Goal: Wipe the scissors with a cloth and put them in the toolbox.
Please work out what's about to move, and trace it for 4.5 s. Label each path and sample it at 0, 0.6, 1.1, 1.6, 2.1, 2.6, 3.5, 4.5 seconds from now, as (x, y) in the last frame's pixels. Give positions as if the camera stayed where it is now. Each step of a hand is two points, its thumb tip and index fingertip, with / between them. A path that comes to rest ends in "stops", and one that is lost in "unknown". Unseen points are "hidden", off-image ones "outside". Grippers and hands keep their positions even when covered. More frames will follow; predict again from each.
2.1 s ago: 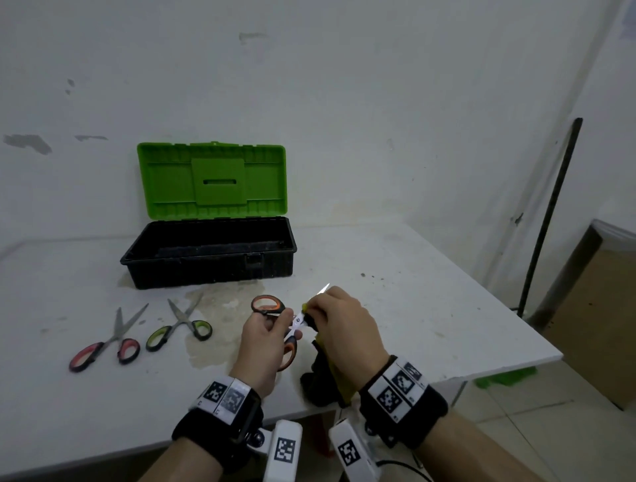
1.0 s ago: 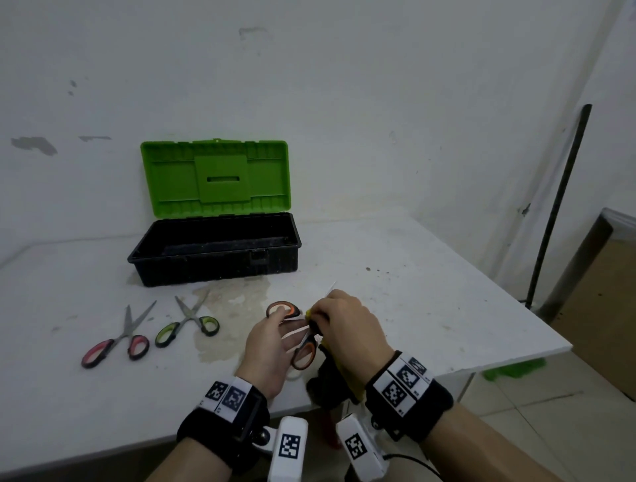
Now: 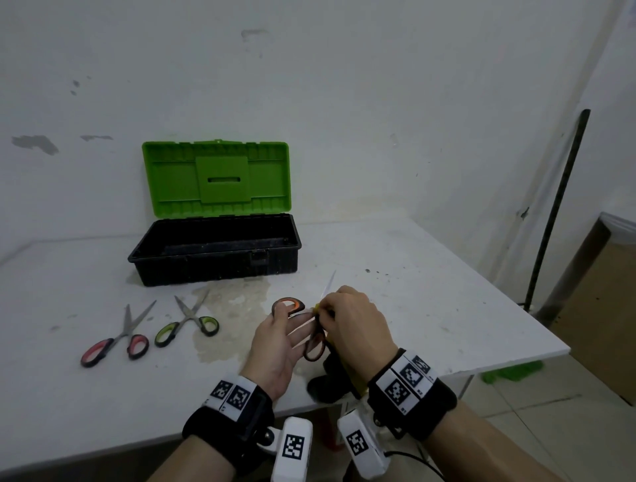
orange-handled scissors: (309, 320) (312, 319) (311, 320) (313, 325) (315, 324) (317, 321) (299, 289) (286, 297)
yellow and black cloth: (332, 375) (334, 373) (333, 373) (340, 377) (349, 374) (351, 377) (359, 324) (376, 300)
left hand: (284, 301)/(305, 306) (286, 301)/(307, 305) (286, 303)/(306, 308) (289, 305)/(309, 312) (288, 304)/(308, 311) (288, 301)/(309, 307) (274, 282)/(285, 283) (262, 309)/(270, 307)
right hand: (324, 304)/(322, 315) (318, 302)/(316, 308) (317, 306)/(315, 311) (319, 319)/(316, 324) (326, 315)/(325, 324) (325, 316)/(322, 319) (345, 283)/(346, 282) (295, 302)/(295, 311)

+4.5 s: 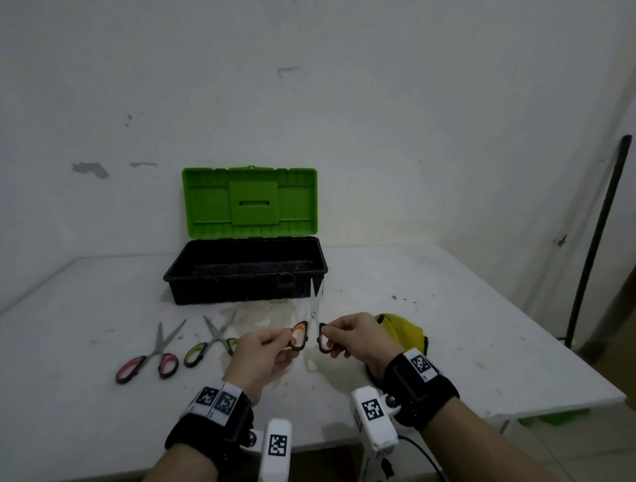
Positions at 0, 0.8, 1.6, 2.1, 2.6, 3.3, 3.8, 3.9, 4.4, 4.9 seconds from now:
orange-handled scissors: (313, 323) (311, 290) (275, 256) hidden hidden hidden hidden hidden hidden hidden
green-handled scissors: (217, 341) (217, 341) (217, 341) (217, 341) (217, 341) (221, 338) (279, 341) (292, 337) (309, 337) (320, 339)
yellow and black cloth: (401, 335) (401, 335) (401, 335) (401, 335) (401, 335) (386, 347) (384, 348) (384, 348) (374, 347) (363, 361)
left hand: (289, 334)/(297, 333) (303, 304)/(304, 306) (175, 253)/(177, 259) (175, 258)/(184, 267) (190, 277)/(188, 274) (209, 351)/(199, 349) (261, 346)/(266, 344) (275, 347)/(279, 346) (320, 338)/(307, 345) (333, 340)/(323, 348)
right hand: (322, 329)/(322, 338) (305, 300)/(323, 314) (269, 260)/(287, 259) (261, 284)/(273, 278) (289, 264)/(296, 269) (400, 324)/(394, 321) (392, 331)/(402, 339) (400, 331)/(402, 337) (381, 296)/(381, 302) (361, 318)/(360, 322)

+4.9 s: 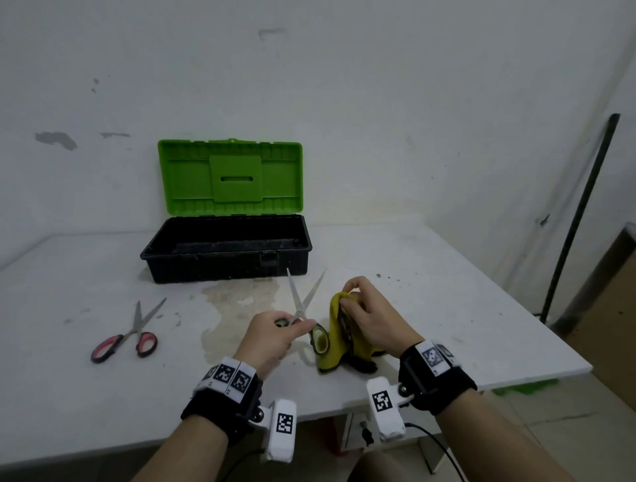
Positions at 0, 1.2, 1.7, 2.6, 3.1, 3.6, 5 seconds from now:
green-handled scissors: (302, 317) (316, 320) (317, 320) (316, 325) (313, 324) (312, 323) (288, 308)
yellow and black cloth: (344, 338) (343, 343) (347, 345) (347, 352) (348, 344) stops
left hand: (315, 317)/(304, 326) (320, 323)/(312, 330) (321, 323)/(315, 330) (325, 344)/(312, 337) (325, 345)/(305, 340) (325, 346)/(306, 340) (292, 300)/(294, 305)
right hand: (343, 295)/(342, 299) (333, 301)/(327, 296) (334, 300)/(325, 294) (326, 304)/(319, 299) (336, 293)/(330, 291) stops

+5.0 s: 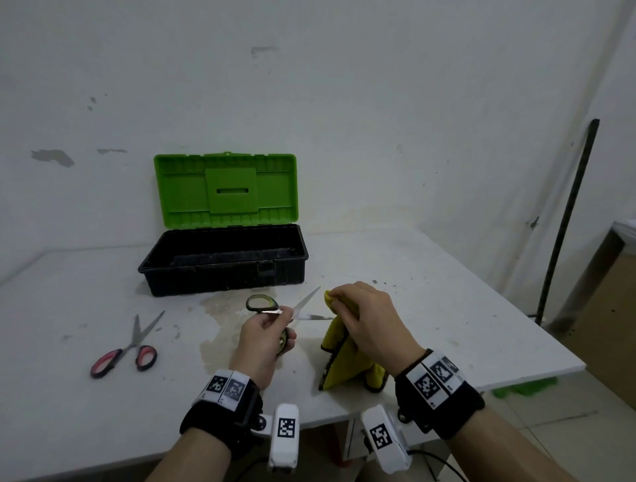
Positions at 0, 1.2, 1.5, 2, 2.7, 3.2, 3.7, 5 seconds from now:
green-handled scissors: (286, 316) (296, 314) (294, 311) (293, 309) (295, 314) (298, 317) (297, 320) (306, 323)
yellow and black cloth: (348, 353) (337, 351) (333, 357) (331, 357) (349, 348) (348, 348) (348, 353) (341, 371)
left hand: (290, 309)/(292, 313) (298, 305)/(304, 315) (301, 304)/(305, 311) (299, 303)/(305, 311) (296, 305)/(301, 315) (301, 306)/(307, 315) (299, 309)/(305, 318) (290, 306)/(308, 312)
right hand: (333, 299)/(329, 296) (327, 291)/(325, 292) (315, 306)/(310, 304) (314, 306)/(310, 306) (338, 286)/(340, 293) (344, 282)/(340, 287) (339, 287)/(335, 292) (317, 318)/(314, 320)

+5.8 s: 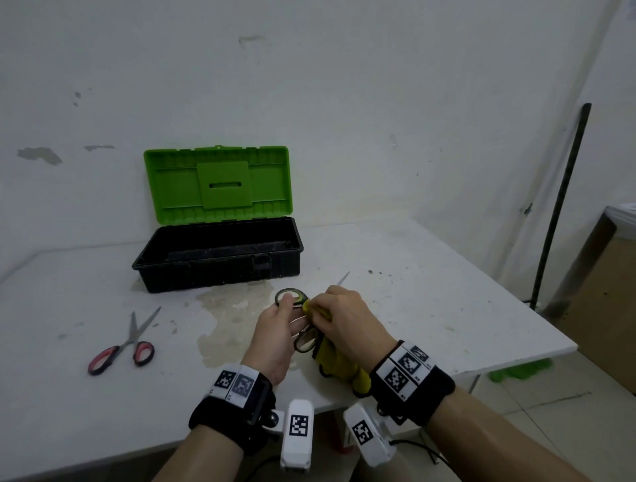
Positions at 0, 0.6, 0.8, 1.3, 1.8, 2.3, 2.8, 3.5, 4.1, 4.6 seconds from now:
green-handled scissors: (303, 314) (303, 311) (305, 312) (303, 311) (306, 313) (307, 313) (307, 314) (310, 315) (287, 318) (274, 307)
yellow and black cloth: (338, 361) (348, 359) (347, 355) (345, 363) (348, 358) (347, 359) (343, 369) (345, 365) (350, 358) (346, 358)
left hand: (289, 296)/(307, 302) (282, 293)/(300, 299) (284, 295)/(301, 302) (286, 294)/(305, 301) (285, 296)/(302, 305) (287, 297)/(304, 304) (290, 297)/(309, 303) (309, 317)/(313, 310) (293, 318)/(278, 289) (276, 303)/(281, 304)
right hand: (311, 308)/(309, 311) (315, 315)/(310, 315) (323, 308)/(316, 308) (313, 319)/(309, 321) (326, 306)/(320, 307) (323, 307)/(322, 309) (313, 319)/(309, 316) (321, 319)/(316, 320) (328, 303)/(325, 308) (323, 304)/(319, 308)

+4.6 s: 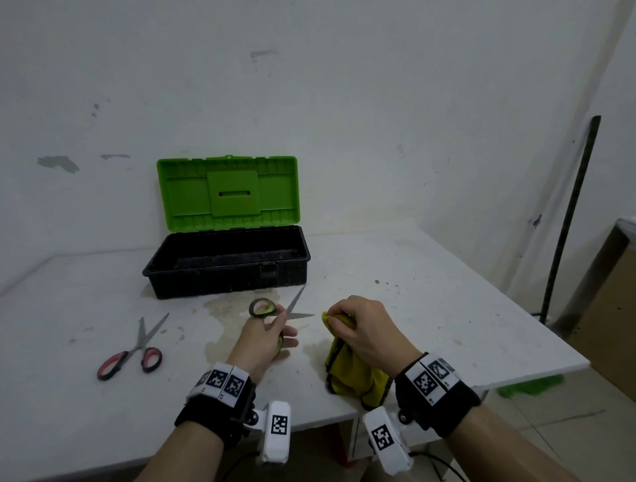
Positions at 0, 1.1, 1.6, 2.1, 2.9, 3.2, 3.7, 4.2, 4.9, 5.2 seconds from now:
green-handled scissors: (281, 316) (318, 328) (319, 331) (317, 333) (325, 324) (321, 327) (321, 336) (319, 325) (305, 314) (299, 317)
yellow and black cloth: (353, 370) (358, 368) (357, 363) (360, 367) (360, 369) (362, 364) (359, 371) (363, 359) stops
left hand: (283, 312)/(288, 313) (315, 324)/(313, 329) (320, 328)/(317, 331) (318, 331)/(315, 334) (321, 326)/(321, 331) (317, 327)/(316, 333) (323, 334)/(319, 337) (311, 337)/(314, 334) (307, 309)/(302, 307) (300, 305)/(300, 304)
right hand: (330, 315)/(326, 318) (328, 323)/(327, 319) (340, 302)/(337, 301) (342, 303)/(341, 308) (335, 320)/(328, 312) (337, 307)/(334, 301) (336, 311)/(335, 320) (345, 303)/(342, 307) (330, 314)/(324, 310) (332, 304)/(326, 299)

